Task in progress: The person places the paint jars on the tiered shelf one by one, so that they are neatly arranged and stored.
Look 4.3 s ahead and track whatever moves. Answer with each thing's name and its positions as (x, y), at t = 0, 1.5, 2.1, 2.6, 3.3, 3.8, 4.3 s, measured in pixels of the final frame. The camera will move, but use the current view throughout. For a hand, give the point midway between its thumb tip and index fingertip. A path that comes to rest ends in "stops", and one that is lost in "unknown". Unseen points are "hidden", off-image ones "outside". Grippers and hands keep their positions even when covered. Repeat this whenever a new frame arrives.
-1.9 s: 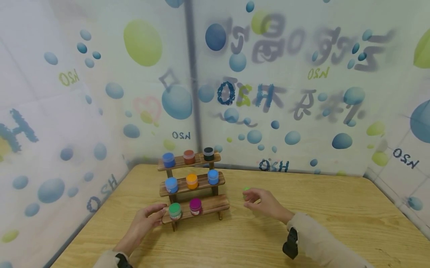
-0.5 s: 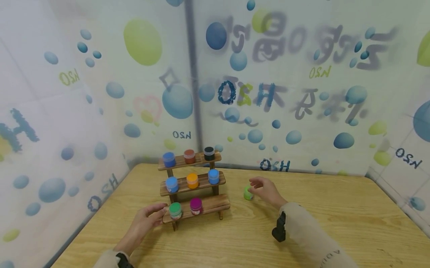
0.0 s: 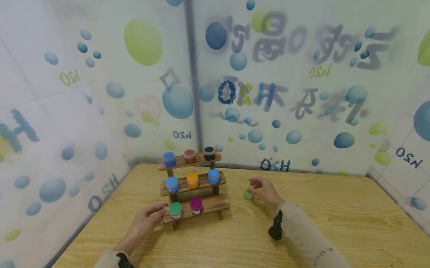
right hand: (245, 185) (243, 193) stops

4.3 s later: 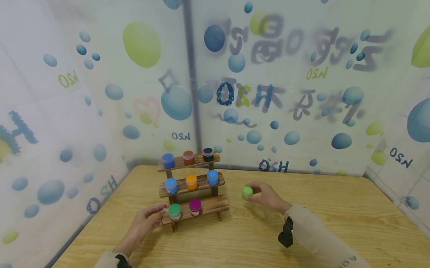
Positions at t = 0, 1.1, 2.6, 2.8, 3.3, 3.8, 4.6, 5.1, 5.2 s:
light green paint jar: (247, 193) (235, 195) (219, 201) stops
right hand: (242, 194) (228, 196) (213, 201) stops

